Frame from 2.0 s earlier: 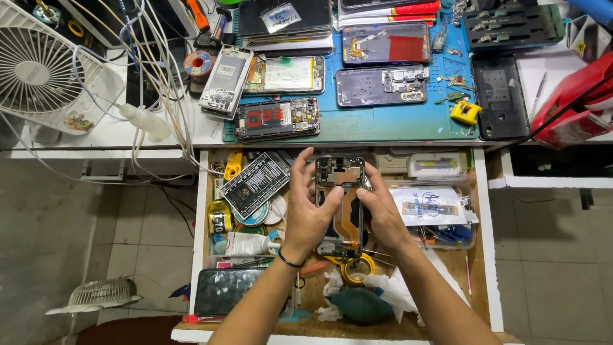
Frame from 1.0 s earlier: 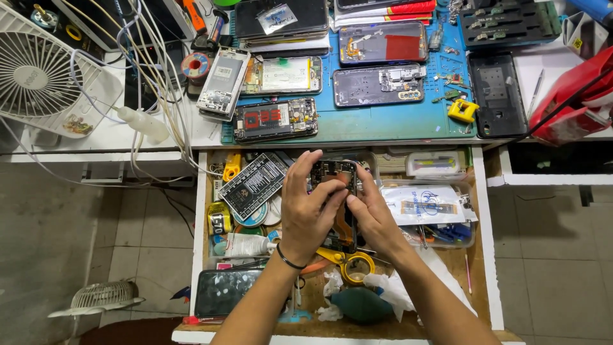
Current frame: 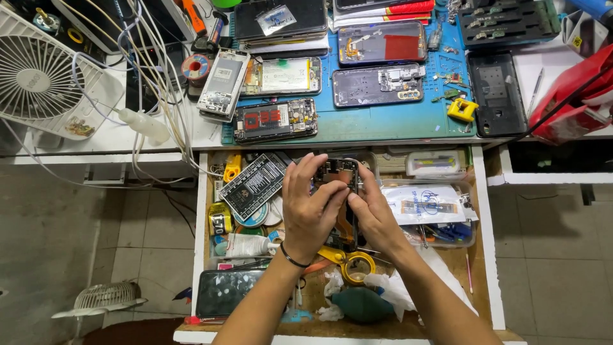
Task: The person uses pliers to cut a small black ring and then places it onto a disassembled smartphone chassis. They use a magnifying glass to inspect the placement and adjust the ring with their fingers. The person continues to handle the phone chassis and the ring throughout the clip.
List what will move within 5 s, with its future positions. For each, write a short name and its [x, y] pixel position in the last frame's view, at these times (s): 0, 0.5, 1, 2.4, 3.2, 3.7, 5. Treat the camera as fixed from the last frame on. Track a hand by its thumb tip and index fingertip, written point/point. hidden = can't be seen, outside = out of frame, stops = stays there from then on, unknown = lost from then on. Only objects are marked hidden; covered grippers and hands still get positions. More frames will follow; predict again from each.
phone chassis with orange flex cables: [341, 208] [342, 207] [338, 211] [345, 204] [354, 186] [355, 192] [361, 191]
left hand: [348, 189]/[344, 187] [345, 191]/[343, 190] [342, 192]/[340, 191] [350, 196]/[355, 189] [359, 195]/[366, 171] [320, 183]/[311, 152] [326, 184]/[321, 157]
right hand: [354, 192]/[349, 157] [358, 191]/[351, 158] [354, 195]/[346, 162] [356, 195]/[356, 167] [366, 184]/[376, 154] [380, 175]/[375, 147] [384, 173]/[383, 155]

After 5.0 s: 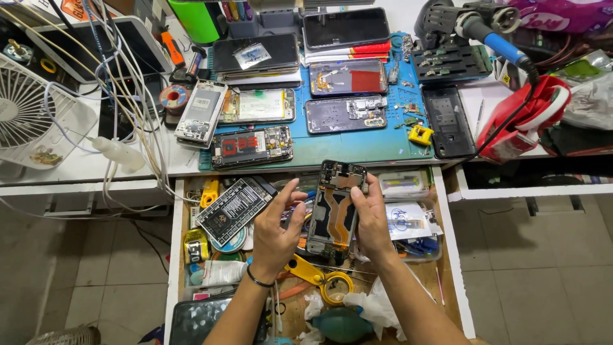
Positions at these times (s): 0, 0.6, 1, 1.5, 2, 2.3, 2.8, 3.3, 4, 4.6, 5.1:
phone chassis with orange flex cables: [335, 211] [344, 200] [377, 171] [383, 164] [352, 176] [344, 176] [342, 177] [399, 163] [384, 164] [341, 183] [328, 190]
black ring-shaped tape roll: [305, 230] [305, 230] [305, 230] [315, 230] [319, 212] [323, 207] [326, 206] [369, 184] [360, 186] [322, 204] [314, 217]
left hand: [302, 205]/[297, 180] [298, 203]/[293, 181] [298, 197]/[303, 203] [308, 213]/[313, 199] [307, 204]/[312, 193] [308, 205]/[310, 192] [308, 204]/[306, 189] [314, 217]/[314, 206] [304, 199]/[308, 191] [304, 201]/[297, 179] [302, 201]/[302, 191]
right hand: [356, 193]/[354, 176] [366, 188]/[363, 172] [390, 171]/[424, 140] [386, 172]/[379, 156] [351, 183]/[340, 179] [343, 200]/[331, 199] [328, 203]/[330, 212] [393, 177]/[384, 192] [400, 179]/[379, 192] [344, 203]/[336, 214] [346, 197]/[327, 216]

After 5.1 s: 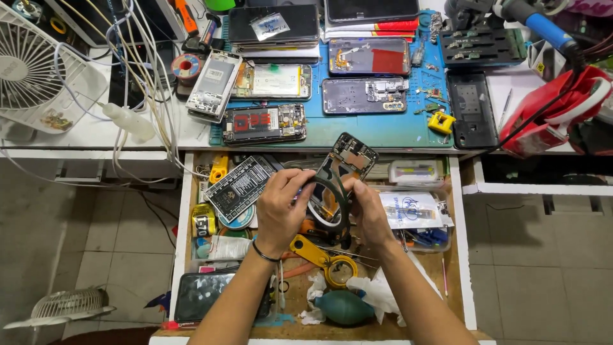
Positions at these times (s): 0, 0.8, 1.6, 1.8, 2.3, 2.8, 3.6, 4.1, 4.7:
phone chassis with orange flex cables: [340, 174] [334, 179] [328, 185] [330, 184] [401, 150] [400, 150] [404, 149] [392, 154] [421, 147]
black ring-shaped tape roll: [326, 201] [323, 203] [316, 214] [321, 212] [380, 165] [380, 166] [383, 167] [367, 173] [397, 159]
left hand: [313, 184]/[314, 174] [313, 182]/[316, 171] [320, 189]/[322, 185] [318, 190]/[321, 166] [322, 199]/[324, 189] [315, 186]/[319, 183] [328, 204]/[335, 190] [314, 189]/[323, 181] [336, 222]/[338, 211]
right hand: [359, 183]/[337, 200] [338, 189]/[335, 210] [324, 200]/[329, 220] [335, 195]/[335, 212] [417, 161]/[402, 177] [418, 159]/[400, 175] [423, 161]/[406, 179] [399, 170]/[385, 186] [444, 162]/[417, 176]

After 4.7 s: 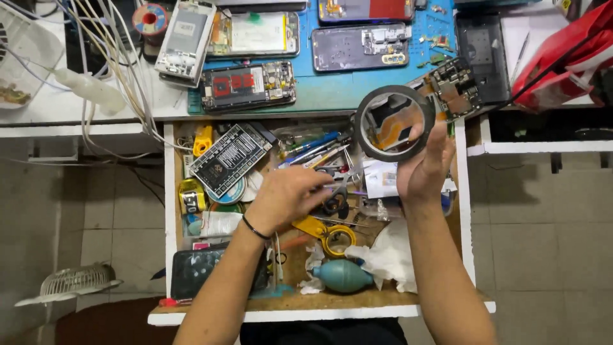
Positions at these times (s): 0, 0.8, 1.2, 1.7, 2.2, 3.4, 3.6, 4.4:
phone chassis with orange flex cables: [421, 107] [422, 109] [419, 107] [407, 112] [382, 126] [372, 133] [369, 135] [347, 147]
black ring-shaped tape roll: [394, 123] [401, 121] [395, 126] [379, 137] [363, 149] [356, 154] [352, 157] [338, 173]
black-handled scissors: [337, 198] [334, 183] [329, 165] [286, 143] [291, 164] [304, 170] [306, 177] [318, 182]
left hand: [328, 194]/[330, 182] [327, 202]/[334, 172] [323, 192]/[334, 168] [276, 151]/[299, 128] [304, 175]/[309, 139] [304, 185]/[311, 146] [320, 190]/[311, 153] [325, 201]/[320, 168]
right hand: [448, 124]/[416, 141] [455, 119]/[424, 136] [446, 121]/[423, 143] [423, 133]/[409, 150] [400, 140]/[391, 157] [387, 141]/[376, 159] [384, 144]/[375, 160] [351, 167]/[349, 182]

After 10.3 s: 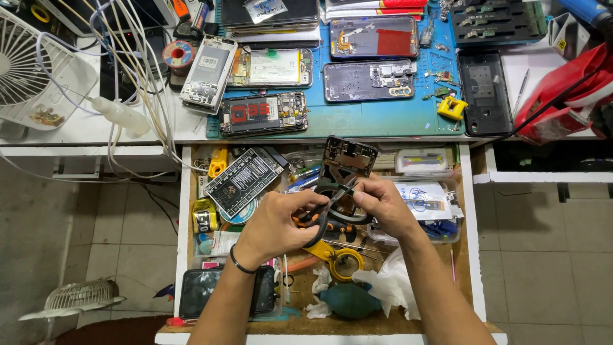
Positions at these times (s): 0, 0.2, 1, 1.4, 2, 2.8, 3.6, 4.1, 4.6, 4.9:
phone chassis with orange flex cables: [344, 174] [344, 174] [343, 175] [342, 176] [341, 177] [352, 169] [377, 157] [364, 161] [358, 165] [362, 159]
black ring-shaped tape roll: [343, 202] [342, 202] [342, 203] [342, 204] [341, 206] [348, 196] [365, 185] [351, 190] [344, 193] [344, 181]
black-handled scissors: [328, 205] [327, 204] [326, 205] [326, 205] [326, 207] [297, 202] [314, 202] [310, 198] stops
left hand: [324, 227]/[328, 203] [324, 227]/[328, 203] [325, 224]/[328, 205] [325, 224]/[328, 208] [324, 226]/[327, 211] [311, 211]/[305, 187] [313, 214]/[310, 201] [305, 188]/[308, 181] [318, 189]/[314, 175] [317, 187]/[315, 179]
right hand: [354, 196]/[361, 208] [353, 197]/[359, 208] [352, 198]/[358, 209] [352, 198]/[357, 209] [351, 199]/[356, 209] [359, 189]/[364, 203] [392, 172]/[384, 186] [376, 185]/[369, 195] [363, 197]/[357, 202] [389, 177]/[362, 184]

